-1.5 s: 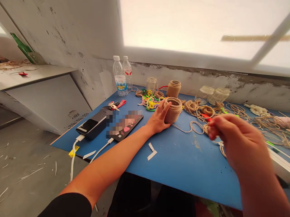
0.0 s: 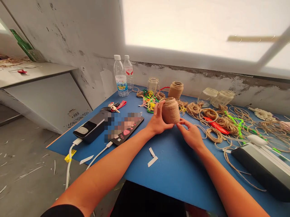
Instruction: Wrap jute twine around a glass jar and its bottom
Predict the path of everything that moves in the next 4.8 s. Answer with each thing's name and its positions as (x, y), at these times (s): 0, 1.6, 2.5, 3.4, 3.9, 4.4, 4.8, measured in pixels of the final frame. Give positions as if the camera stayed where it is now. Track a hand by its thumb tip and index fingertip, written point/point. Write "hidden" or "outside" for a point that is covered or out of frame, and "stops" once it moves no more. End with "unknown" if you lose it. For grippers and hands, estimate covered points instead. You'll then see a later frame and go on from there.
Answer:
twine-wrapped glass jar: (170, 112) (175, 115) (176, 115) (176, 113) (172, 113) stops
left hand: (173, 126)/(165, 101) (169, 127)/(175, 107) (171, 127)/(177, 106) (170, 125)/(185, 115) (173, 124)/(178, 107) stops

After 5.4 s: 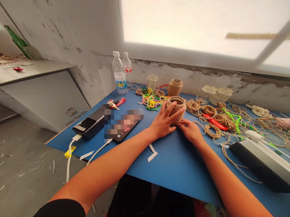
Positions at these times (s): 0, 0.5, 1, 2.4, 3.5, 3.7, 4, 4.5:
twine-wrapped glass jar: (176, 110) (175, 110) (177, 111) (185, 112) (169, 103) (168, 101) (167, 100) (174, 107)
coil of jute twine: (213, 131) (213, 131) (213, 131) (213, 131) (207, 130) (192, 128) (175, 135) (159, 164)
left hand: (174, 125)/(184, 111) (171, 120)/(183, 110) (172, 119)/(185, 112) (179, 126)/(176, 101) (157, 99)/(159, 99) (158, 97)/(159, 97) (157, 96)/(159, 95) (167, 102)/(158, 97)
right hand: (177, 124)/(174, 125) (176, 124)/(175, 126) (175, 128)/(177, 130) (189, 110)/(190, 102) (197, 118)/(197, 118) (184, 124)/(184, 123) (169, 133)/(166, 129) (186, 116)/(190, 108)

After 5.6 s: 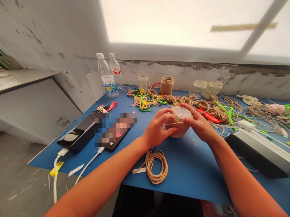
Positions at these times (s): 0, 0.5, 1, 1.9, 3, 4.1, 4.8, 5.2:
twine-wrapped glass jar: (179, 122) (178, 122) (178, 120) (178, 117) (177, 118) stops
left hand: (178, 130)/(175, 121) (175, 116)/(173, 117) (174, 111)/(176, 105) (168, 117)/(170, 108) (167, 111)/(171, 108) (167, 109)/(171, 108) (179, 129)/(175, 125) (169, 110)/(169, 108)
right hand: (181, 118)/(179, 105) (178, 121)/(177, 106) (178, 122)/(173, 106) (183, 125)/(173, 107) (179, 127)/(172, 106) (180, 124)/(176, 104) (182, 124)/(175, 105) (182, 127)/(175, 104)

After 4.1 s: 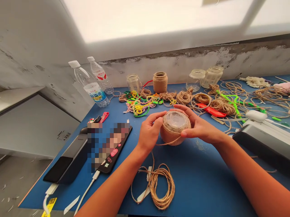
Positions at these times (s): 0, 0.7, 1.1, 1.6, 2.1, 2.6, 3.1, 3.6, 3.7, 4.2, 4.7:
coil of jute twine: (161, 188) (161, 188) (161, 188) (161, 188) (159, 164) stops
left hand: (163, 117)/(168, 113) (180, 143)/(174, 138) (164, 120)/(165, 117) (168, 125)/(165, 126) (113, 110)/(106, 110) (160, 120)/(167, 112) (147, 171)/(154, 167) (157, 115)/(154, 109) (169, 128)/(164, 118) (171, 134)/(174, 134) (170, 135)/(171, 136)
right hand: (180, 135)/(172, 107) (182, 136)/(171, 108) (182, 139)/(171, 107) (180, 140)/(170, 109) (180, 139)/(170, 110) (180, 139)/(170, 110) (181, 139)/(171, 110) (180, 140)/(170, 110) (180, 139)/(171, 110) (183, 128)/(174, 108) (178, 132)/(172, 108)

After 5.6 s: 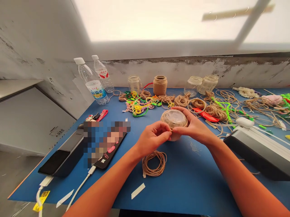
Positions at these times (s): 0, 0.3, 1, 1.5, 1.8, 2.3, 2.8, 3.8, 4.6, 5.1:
left hand: (174, 134)/(170, 133) (167, 127)/(163, 126) (170, 124)/(163, 116) (171, 123)/(163, 113) (170, 124)/(163, 115) (167, 122)/(162, 121) (164, 121)/(163, 125) (167, 123)/(166, 128) (167, 126)/(166, 130) (166, 123)/(166, 127)
right hand: (172, 130)/(171, 109) (172, 130)/(171, 110) (174, 129)/(172, 107) (173, 127)/(175, 108) (170, 126)/(174, 106) (172, 125)/(179, 106) (179, 124)/(183, 105) (173, 124)/(179, 104) stops

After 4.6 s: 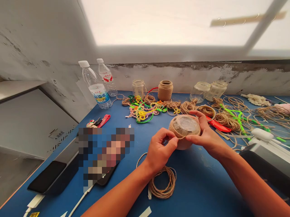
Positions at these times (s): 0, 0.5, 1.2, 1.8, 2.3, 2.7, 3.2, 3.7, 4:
left hand: (177, 138)/(175, 142) (176, 135)/(175, 138) (177, 134)/(176, 136) (177, 135)/(176, 136) (175, 132)/(174, 134) (177, 133)/(175, 135) (181, 137)/(176, 139) (178, 135)/(176, 138) (175, 132)/(174, 134)
right hand: (184, 136)/(189, 113) (184, 134)/(191, 113) (192, 133)/(188, 112) (181, 133)/(190, 107) (188, 133)/(190, 106) (190, 133)/(187, 110) (194, 134)/(187, 111) (187, 134)/(187, 112) (187, 135)/(188, 113)

